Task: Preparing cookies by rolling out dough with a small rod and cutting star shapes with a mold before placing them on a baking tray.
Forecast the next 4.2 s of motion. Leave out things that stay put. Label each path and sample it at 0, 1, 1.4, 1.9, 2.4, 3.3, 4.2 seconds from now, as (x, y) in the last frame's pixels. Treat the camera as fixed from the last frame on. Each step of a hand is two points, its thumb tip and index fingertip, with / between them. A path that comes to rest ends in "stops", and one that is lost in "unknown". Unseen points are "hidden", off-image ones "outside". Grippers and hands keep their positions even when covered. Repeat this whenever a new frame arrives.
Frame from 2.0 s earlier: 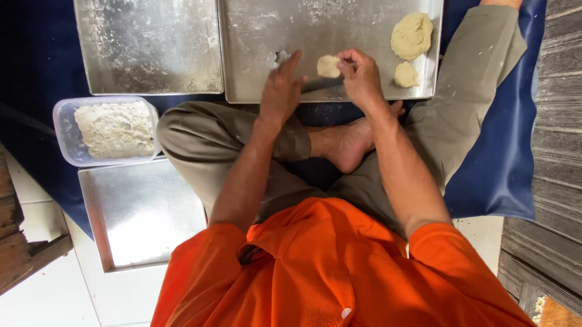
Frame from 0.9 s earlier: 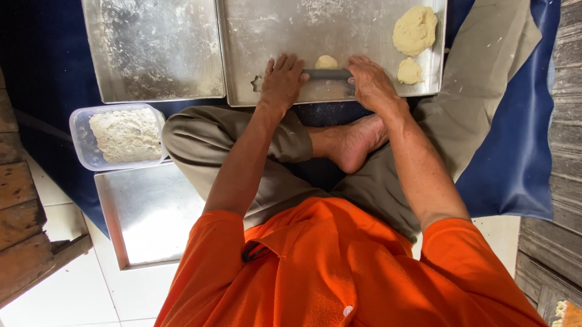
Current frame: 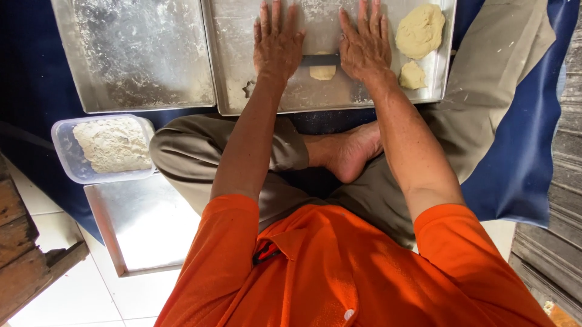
dark grey rolling rod: (321, 60) (322, 68) (320, 75) (321, 82) (321, 64) (321, 61) (322, 78)
left hand: (300, 32)/(291, 5) (302, 50)/(292, 28) (303, 65)/(294, 43) (304, 77)/(294, 54) (302, 40)/(291, 12) (299, 36)/(290, 8) (304, 67)/(296, 46)
right hand: (345, 38)/(345, 10) (338, 54)/(348, 28) (337, 69)/(347, 45) (339, 80)/(348, 53) (343, 41)/(350, 11) (340, 33)/(347, 7) (340, 68)/(351, 41)

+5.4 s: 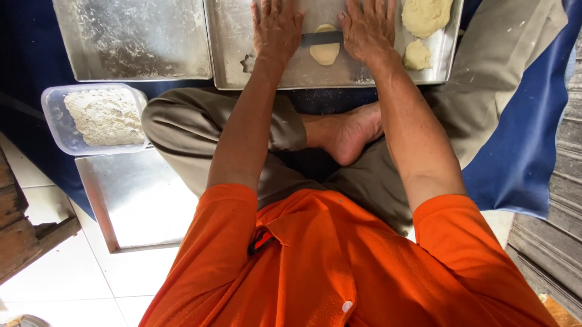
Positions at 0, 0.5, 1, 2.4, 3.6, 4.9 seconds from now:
dark grey rolling rod: (322, 38) (319, 41) (320, 52) (326, 48) (329, 34) (338, 83)
left hand: (300, 12)/outside (298, 20)/outside (302, 45)/(294, 23) (326, 47)/(311, 6) (315, 31)/(309, 2) (307, 84)/(304, 84)
right hand: (343, 13)/outside (340, 19)/outside (341, 50)/(349, 24) (344, 30)/(352, 3) (347, 26)/(357, 1) (342, 38)/(338, 20)

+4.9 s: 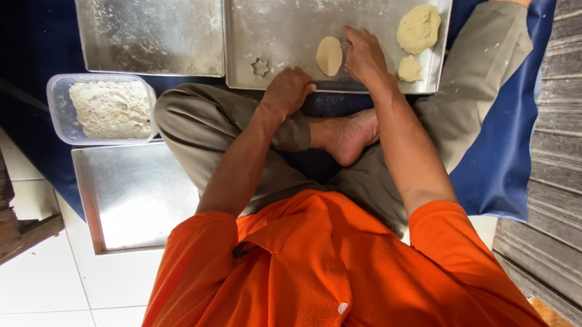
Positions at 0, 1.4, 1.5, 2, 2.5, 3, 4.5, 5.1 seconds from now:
dark grey rolling rod: (340, 86) (344, 87) (345, 86) (334, 87) (332, 86) (336, 84) (339, 65) (337, 71)
metal star cookie cutter: (260, 67) (260, 67) (260, 67) (260, 67) (260, 67) (260, 67) outside outside
small flattened dough piece: (329, 56) (328, 61) (327, 57) (247, 7) (249, 5) (256, 10) stops
left hand: (311, 86)/(308, 86) (312, 84)/(313, 76) (313, 83)/(313, 80) (312, 88)/(311, 78) (314, 87)/(309, 81) (312, 80)/(305, 77) outside outside
right hand: (346, 45)/(343, 28) (339, 50)/(337, 50) (336, 46)/(334, 46) (270, 40)/(261, 36) (260, 23)/outside (327, 82)/(325, 73) (340, 67)/(344, 54) (303, 26)/(299, 3)

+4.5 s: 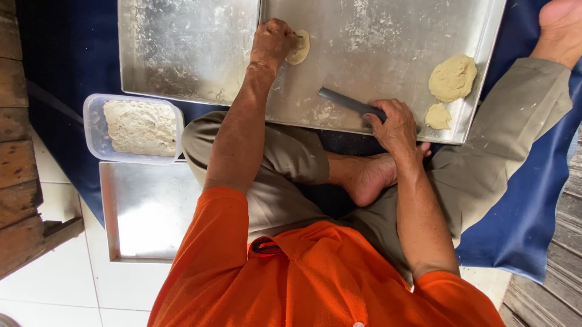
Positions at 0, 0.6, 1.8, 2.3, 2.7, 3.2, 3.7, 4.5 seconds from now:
metal star cookie cutter: (296, 42) (297, 41) (290, 43) (287, 44) (287, 47) (285, 49) (277, 46) (267, 45)
left hand: (287, 36)/(292, 37) (282, 31)/outside (284, 47)/(256, 4) (283, 50)/(258, 8) (286, 52)/(259, 10) (286, 53)/(259, 6) (284, 49)/(263, 6) (264, 32)/(256, 7)
right hand: (368, 117)/(373, 106) (337, 77)/(337, 57) (296, 54)/(295, 44) (300, 43)/(310, 27) (300, 46)/(315, 36) (299, 47)/(315, 35) (282, 51)/(293, 41) (291, 59)/(291, 41)

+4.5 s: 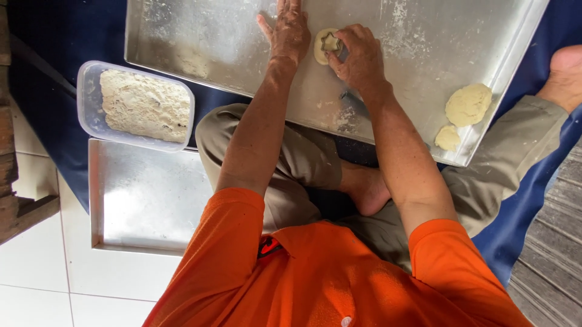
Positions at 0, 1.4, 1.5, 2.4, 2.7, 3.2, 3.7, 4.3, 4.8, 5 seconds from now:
dark grey rolling rod: (384, 123) (384, 123) (384, 123) (417, 120) stops
metal star cookie cutter: (330, 43) (323, 31) (322, 32) (335, 164) (367, 215) stops
small flattened dough piece: (326, 46) (326, 46) (326, 46) (320, 74) (326, 76) (335, 92) (336, 99) (335, 103) (327, 112) (328, 113)
left hand: (301, 17)/outside (301, 11)/outside (300, 8)/outside (305, 71)/(313, 59) (315, 82)/(315, 71) (327, 87)/(330, 81) (332, 94)/(335, 91) (322, 99)/(333, 96) (315, 109)/(327, 109) (311, 110)/(326, 111)
right hand: (330, 54)/(336, 35) (328, 49)/(332, 31) (326, 51)/(331, 32) (394, 106)/(402, 90) (350, 97)/(348, 89) (352, 101)/(354, 95) (350, 105)/(352, 98) (354, 120)/(352, 101) (346, 126)/(336, 105) (344, 122)/(337, 110)

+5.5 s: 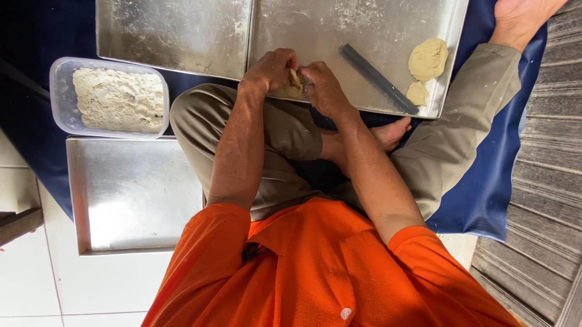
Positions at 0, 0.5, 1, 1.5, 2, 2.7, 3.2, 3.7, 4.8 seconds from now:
metal star cookie cutter: (296, 83) (296, 78) (296, 76) (290, 77) (291, 77) (310, 67) (308, 69) (311, 58) (298, 45)
small flattened dough piece: (294, 83) (294, 80) (293, 78) (286, 85) (283, 88) hidden hidden hidden (285, 73)
star-shaped dough cutout: hidden hidden hidden (291, 76) (289, 76) (311, 67) (314, 70) (317, 72) (335, 33)
left hand: (279, 80)/(291, 72) (287, 75)/(291, 62) (285, 71)/(290, 65) (272, 84)/(283, 83) (270, 90)/(280, 91) (296, 67)/(298, 71) (304, 69)/(303, 67) (302, 58)/(302, 56) (293, 36)/(291, 27)
right hand: (312, 89)/(300, 74) (313, 84)/(303, 68) (294, 85)/(299, 73) (312, 81)/(307, 60) (295, 91)/(294, 70) (315, 81)/(315, 62) (314, 73)/(318, 59) (339, 64)/(339, 53) (341, 38)/(342, 17)

